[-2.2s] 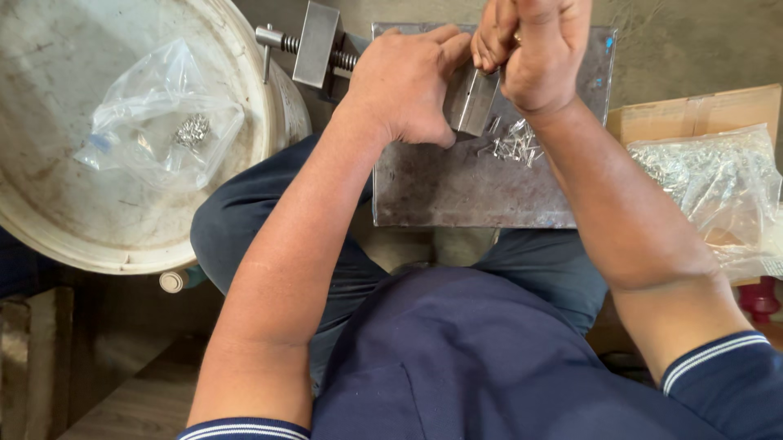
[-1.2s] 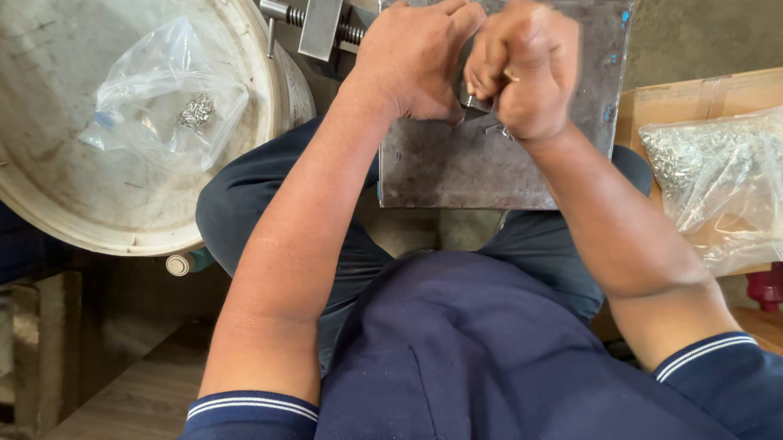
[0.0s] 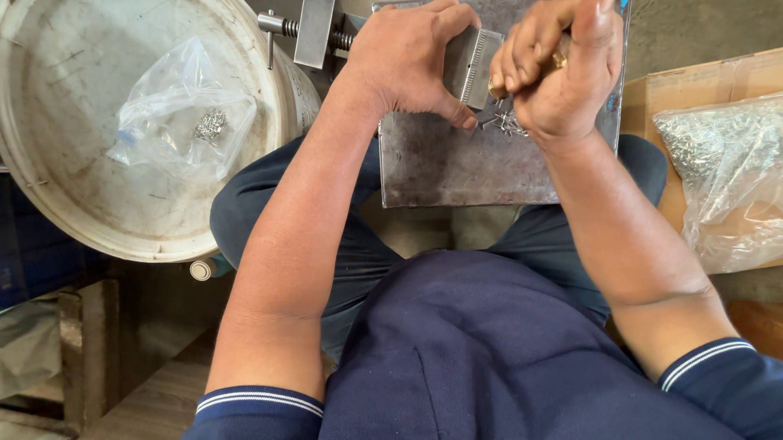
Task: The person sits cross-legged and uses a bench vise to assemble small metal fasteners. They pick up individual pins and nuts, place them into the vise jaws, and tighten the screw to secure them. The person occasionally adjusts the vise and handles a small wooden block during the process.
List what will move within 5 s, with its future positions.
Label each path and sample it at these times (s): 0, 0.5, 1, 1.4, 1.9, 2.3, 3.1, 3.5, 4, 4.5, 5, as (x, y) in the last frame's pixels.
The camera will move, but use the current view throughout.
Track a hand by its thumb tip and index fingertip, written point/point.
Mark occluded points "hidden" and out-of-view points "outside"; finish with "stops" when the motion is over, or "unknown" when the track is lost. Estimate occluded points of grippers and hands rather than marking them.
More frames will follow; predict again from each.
brass hexagonal bar: (551, 64) (546, 54) (514, 46) (528, 45) (542, 44) (550, 44) (623, 108) (597, 105) (583, 92) (474, 44) (486, 9)
left hand: (467, 128)/(462, 29) (466, 130)/(464, 26) (466, 130)/(464, 35) (464, 135)/(459, 41) (452, 93)/(459, 47) (439, 96)/(441, 39) outside outside outside outside (366, 15)/outside
right hand: (607, 11)/(546, 59) (585, 7)/(531, 64) outside/(509, 54) outside/(490, 53) (482, 39)/(469, 37) (478, 60)/(498, 26) (602, 96)/(603, 89) (567, 105)/(570, 92) (518, 106)/(542, 78) (456, 64)/(478, 32) (475, 9)/outside

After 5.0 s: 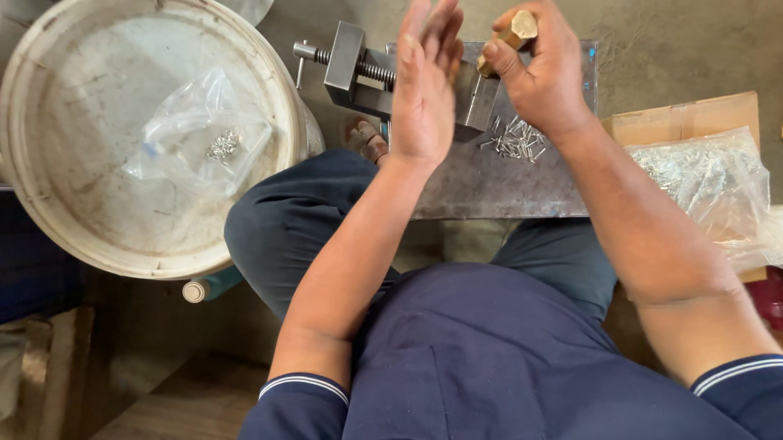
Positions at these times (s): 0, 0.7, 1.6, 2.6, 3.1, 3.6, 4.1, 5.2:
brass hexagonal bar: (509, 40) (456, 49) stops
steel vise: (410, 83) (410, 83) (433, 89) (428, 65) (423, 57) (425, 63) (418, 69) (419, 71)
vise screw with T-handle: (305, 50) (336, 53) (333, 52) (323, 32) (315, 26) (316, 51) stops
left hand: (404, 45)/(424, 0) (289, 15)/(305, 1) (305, 6)/(331, 9) (318, 12)/(326, 8) (317, 12)/(310, 20) (371, 98)/(375, 101) (448, 109)/(472, 124) (454, 113)/(476, 129)
right hand: (494, 40)/(512, 25) (490, 42)/(487, 44) (441, 131)/(486, 39) (488, 135)/(533, 48) (494, 127)/(532, 53) (485, 127)/(526, 19) (480, 134)/(503, 31) (484, 144)/(510, 55)

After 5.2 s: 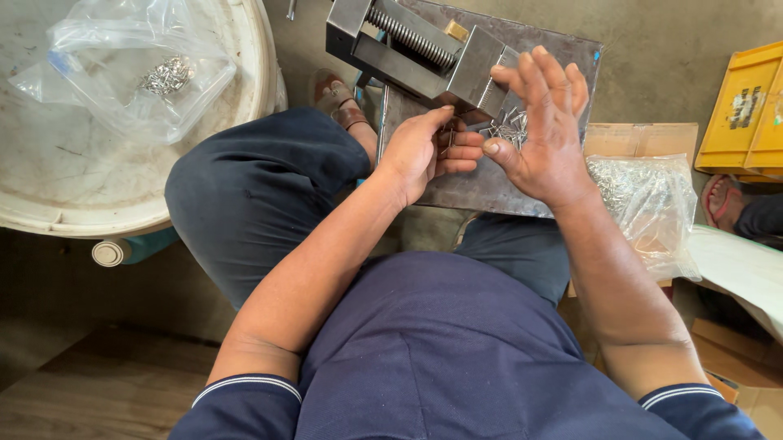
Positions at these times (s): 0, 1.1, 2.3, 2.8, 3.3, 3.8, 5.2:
bunch of small metal pins: (492, 81) (455, 140) stops
right hand: (480, 149)/(526, 57) (477, 148)/(488, 84) (484, 137)/(500, 81) (487, 140)/(498, 85) (487, 148)/(501, 89) (485, 161)/(489, 109) (468, 170)/(484, 117)

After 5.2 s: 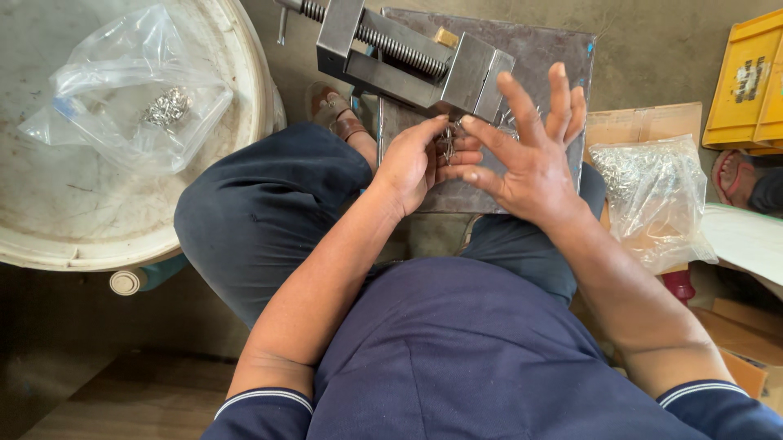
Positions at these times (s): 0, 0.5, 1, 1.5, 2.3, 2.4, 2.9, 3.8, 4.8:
steel vise: (412, 60) (412, 60) (412, 60) (412, 60) (412, 60) (412, 60) (412, 60) (412, 60) (404, 31)
vise screw with T-handle: (290, 4) (290, 4) (290, 4) (290, 4) (290, 4) (290, 4) (290, 4) (290, 4) outside
bunch of small metal pins: (448, 142) (450, 144) (442, 148) (441, 122) (442, 135) (443, 136) (407, 148) hidden hidden
left hand: (438, 117)/(463, 130) (440, 119)/(464, 135) (438, 120)/(459, 132) (446, 123)/(454, 131) (444, 140)/(448, 152) (445, 141)/(447, 156) (409, 141)/(414, 153) (173, 72)/(160, 94) outside
right hand: (460, 174)/(473, 121) (462, 147)/(490, 73) (476, 176)/(501, 124) (488, 182)/(490, 160) (492, 187)/(497, 164) (491, 186)/(496, 163) (499, 181)/(504, 165) (536, 146)/(527, 142) (487, 40)/(474, 20)

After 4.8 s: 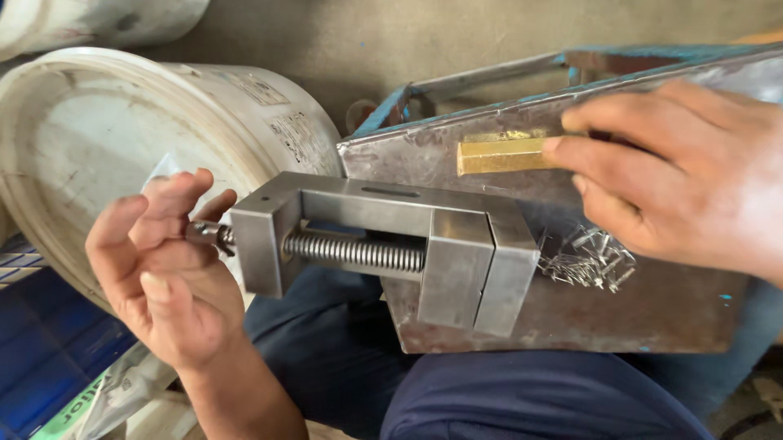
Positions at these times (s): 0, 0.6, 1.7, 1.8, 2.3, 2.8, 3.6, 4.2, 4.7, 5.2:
brass hexagonal bar: (516, 154) (615, 205) stops
steel vise: (385, 251) (384, 270) (398, 383) (398, 383) (398, 383) (429, 395) (426, 376) (437, 385) stops
vise screw with T-handle: (206, 232) (184, 265) (249, 237) (249, 237) hidden hidden (252, 299) (256, 321) stops
small handful of metal pins: hidden hidden hidden hidden hidden hidden hidden (673, 363) (660, 370) (610, 371)
left hand: (158, 269)/(143, 214) (165, 313)/(129, 243) (264, 352)/(264, 338) (210, 286)/(208, 282) (195, 265)/(171, 259) (268, 238)/(271, 227) (274, 234)/(266, 223) (255, 285)/(204, 265) (551, 401)/(547, 374) outside/(608, 388)
right hand: (585, 170)/(548, 151) (532, 194)/(513, 188) outside outside (695, 400)/(696, 388) (573, 351)/(599, 336) (698, 355)/(705, 352) (630, 371)/(666, 356) (659, 358)/(670, 359) (621, 361)/(618, 356)

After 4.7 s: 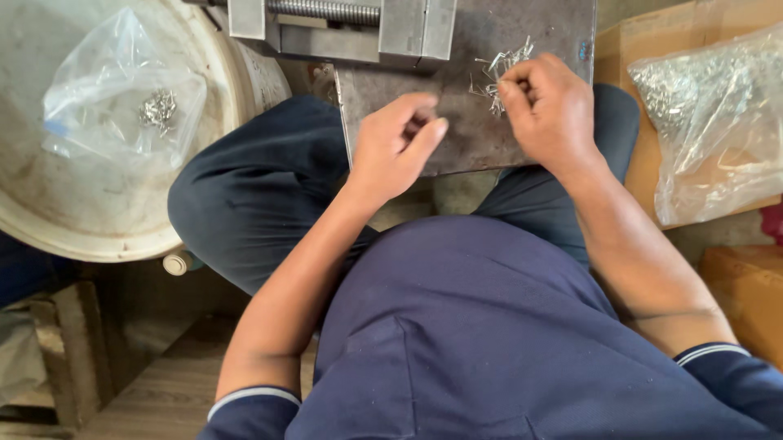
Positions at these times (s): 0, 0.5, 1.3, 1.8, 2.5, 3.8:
small handful of metal pins: (504, 90) (477, 105) (461, 104) (440, 109) (431, 107) (426, 101)
single metal pin: hidden hidden hidden (459, 100) (441, 18) (445, 12)
left hand: (442, 125)/(436, 102) (483, 128)/(472, 84) (458, 111)/(457, 98) (455, 108)/(456, 105) (440, 102)/(446, 104) (436, 100)/(440, 94)
right hand: (503, 86)/(510, 89) (482, 96)/(482, 101) (473, 83)/(476, 90) (470, 93)/(467, 91) (459, 13)/(459, 8) (440, 113)/(447, 106)

